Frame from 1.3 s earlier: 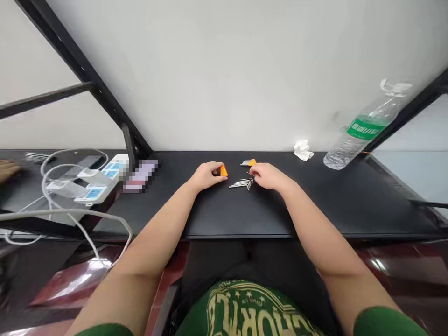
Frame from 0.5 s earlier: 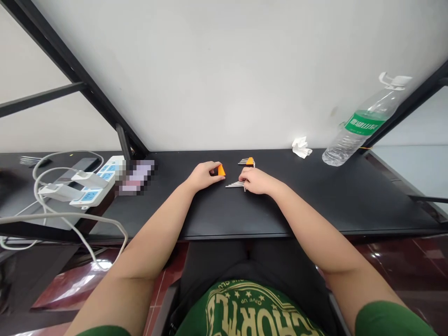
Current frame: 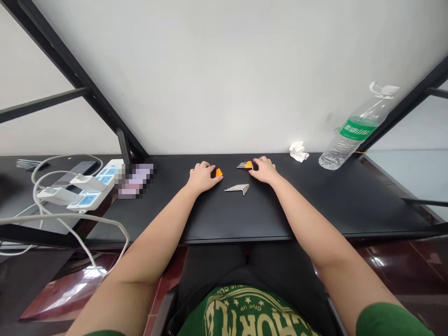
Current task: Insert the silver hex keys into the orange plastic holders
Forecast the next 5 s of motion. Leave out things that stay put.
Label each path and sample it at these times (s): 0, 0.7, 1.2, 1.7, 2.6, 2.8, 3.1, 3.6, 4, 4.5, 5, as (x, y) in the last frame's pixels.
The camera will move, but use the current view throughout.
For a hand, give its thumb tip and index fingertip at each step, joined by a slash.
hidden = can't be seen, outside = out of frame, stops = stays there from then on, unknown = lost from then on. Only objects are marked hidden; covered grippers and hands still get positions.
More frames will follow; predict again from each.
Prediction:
orange plastic hex key holder: (249, 165) (240, 168) (243, 169) (244, 166) (240, 168) (234, 170) stops
bunch of silver hex keys: (243, 165) (240, 167) (238, 169) (248, 165) (248, 165) (251, 169) stops
left hand: (222, 177)/(217, 168) (241, 174)/(238, 171) (247, 173)/(243, 174) (245, 173)/(242, 172) (244, 174)/(241, 172) (237, 176)/(232, 175) stops
right hand: (251, 170)/(253, 162) (245, 171)/(245, 169) (245, 170)/(244, 172) (250, 166)/(247, 168) (256, 167)/(254, 169) (258, 168)/(257, 170) (260, 169)/(261, 172) (261, 173)/(263, 171) (258, 176)/(263, 172) (262, 177)/(264, 177) (260, 171)/(258, 170)

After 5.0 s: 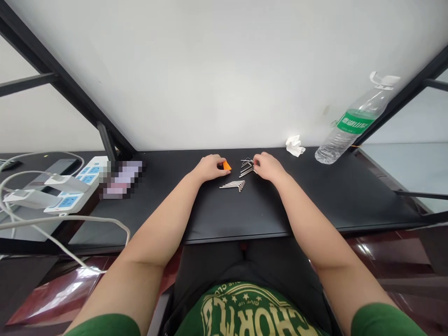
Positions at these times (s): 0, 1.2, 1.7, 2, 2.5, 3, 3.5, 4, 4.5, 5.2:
orange plastic hex key holder: (227, 166) (228, 166) (227, 166) (227, 166) (227, 165) (228, 166) (227, 166) (227, 166) (227, 165) (217, 157)
bunch of silver hex keys: (246, 168) (246, 170) (242, 170) (243, 170) (242, 170) (243, 170) (241, 170) (243, 171) (242, 172) (237, 171)
left hand: (230, 171)/(225, 169) (231, 172)/(226, 169) (231, 172)/(226, 169) (231, 172)/(226, 169) (231, 172)/(226, 169) (231, 172)/(226, 169) (231, 172)/(227, 169) (231, 172)/(227, 169) (231, 172)/(227, 168) (219, 162)/(215, 161)
right hand: (256, 166)/(254, 166) (252, 175)/(253, 174) (254, 161)/(251, 162) (254, 166)/(251, 169) (253, 165)/(248, 167) (257, 166)/(249, 168) (250, 168)/(246, 171) (255, 167)/(248, 167) (252, 160)/(246, 157) (242, 174)/(243, 172)

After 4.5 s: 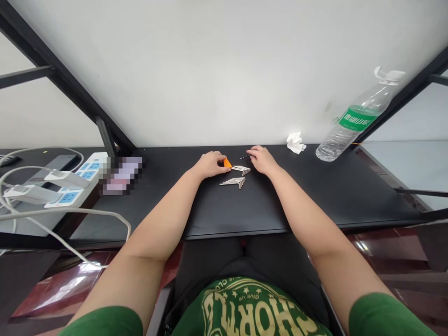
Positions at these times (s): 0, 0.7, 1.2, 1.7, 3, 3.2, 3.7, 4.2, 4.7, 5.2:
orange plastic hex key holder: hidden (213, 167) (206, 169) (212, 172) (216, 174) (218, 175) (222, 174) (218, 175) (219, 175) (222, 175)
orange plastic hex key holder: (227, 162) (218, 153) (209, 166) stops
left hand: (230, 169)/(227, 165) (219, 159)/(215, 158) (208, 177)/(207, 169) (213, 178)/(214, 171) (217, 180)/(216, 175) (219, 181)/(216, 176) (223, 181)/(220, 178) (217, 182)/(217, 178) (218, 181)/(219, 177) (223, 183)/(219, 180)
right hand: (251, 157)/(246, 154) (241, 171)/(242, 169) (241, 176)/(242, 177) (238, 178)/(239, 182) (238, 176)/(236, 180) (238, 175)/(236, 180) (232, 176)/(226, 175) (241, 177)/(240, 179) (238, 179)/(237, 181) (234, 174)/(230, 175)

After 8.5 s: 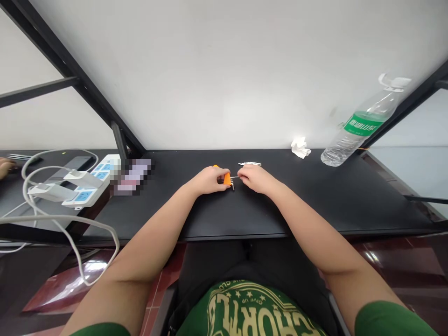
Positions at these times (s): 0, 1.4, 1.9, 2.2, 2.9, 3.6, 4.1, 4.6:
small silver hex key: hidden hidden hidden hidden hidden hidden (246, 175) (235, 176)
left hand: (228, 186)/(226, 183) (229, 187)/(227, 183) (229, 187)/(229, 183) (231, 187)/(228, 184) (230, 187)/(229, 182) (233, 187)/(233, 181) (229, 186)/(234, 175) (229, 186)/(232, 179)
right hand: (243, 176)/(240, 180) (244, 178)/(241, 181) (244, 175)/(240, 180) (243, 177)/(239, 182) (243, 174)/(239, 179) (242, 176)/(236, 174) (253, 180)/(252, 182) (244, 176)/(242, 180)

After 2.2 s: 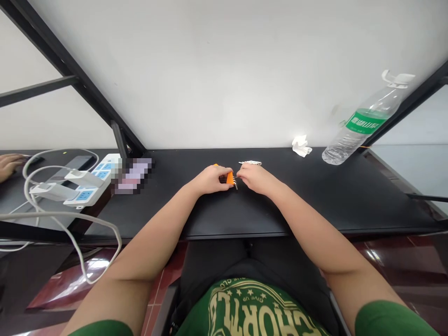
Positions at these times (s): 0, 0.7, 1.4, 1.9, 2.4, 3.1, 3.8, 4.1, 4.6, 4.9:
small silver hex key: hidden hidden hidden (246, 174) (235, 175) stops
left hand: (231, 186)/(228, 183) (230, 186)/(230, 181) (233, 186)/(233, 181) (229, 185)/(234, 174) (229, 185)/(232, 178) (229, 185)/(233, 176) (230, 185)/(233, 178) stops
right hand: (243, 176)/(239, 181) (243, 173)/(239, 178) (242, 175)/(236, 173) (253, 179)/(253, 181) (244, 175)/(242, 179) (244, 172)/(241, 177) stops

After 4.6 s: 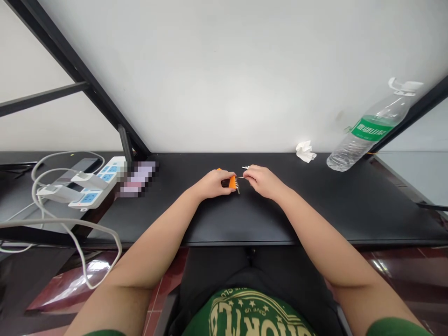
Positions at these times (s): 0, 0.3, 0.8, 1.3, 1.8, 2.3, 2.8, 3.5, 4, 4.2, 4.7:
orange plastic hex key holder: (232, 183) (233, 183) (239, 181) (235, 178) (232, 181) (235, 182) (235, 182) (235, 184) (241, 182) (238, 179) (223, 171)
large silver hex key: (237, 190) (239, 192) (245, 191) (242, 186) (237, 189) (240, 190) (239, 191) (240, 192) (248, 191) (246, 188) (230, 177)
small silver hex key: hidden hidden hidden hidden (251, 179) (243, 178) (242, 177) (241, 178) (243, 174) (242, 172) hidden
left hand: (234, 189)/(237, 182) (235, 191)/(237, 185) (241, 190)/(245, 179) (237, 186)/(241, 170) (233, 189)/(238, 172) (234, 190)/(238, 177) (235, 190)/(238, 178) (236, 191)/(239, 179) (242, 189)/(245, 175) (240, 186)/(241, 172) (226, 177)/(225, 165)
right hand: (248, 176)/(245, 181) (248, 176)/(243, 182) (241, 174)/(244, 179) (242, 174)/(242, 181) (257, 184)/(257, 185) (251, 181)/(248, 183) (250, 178)/(248, 183) (247, 177)/(244, 182) (241, 170)/(245, 177) (240, 170)/(244, 177) (243, 174)/(247, 177)

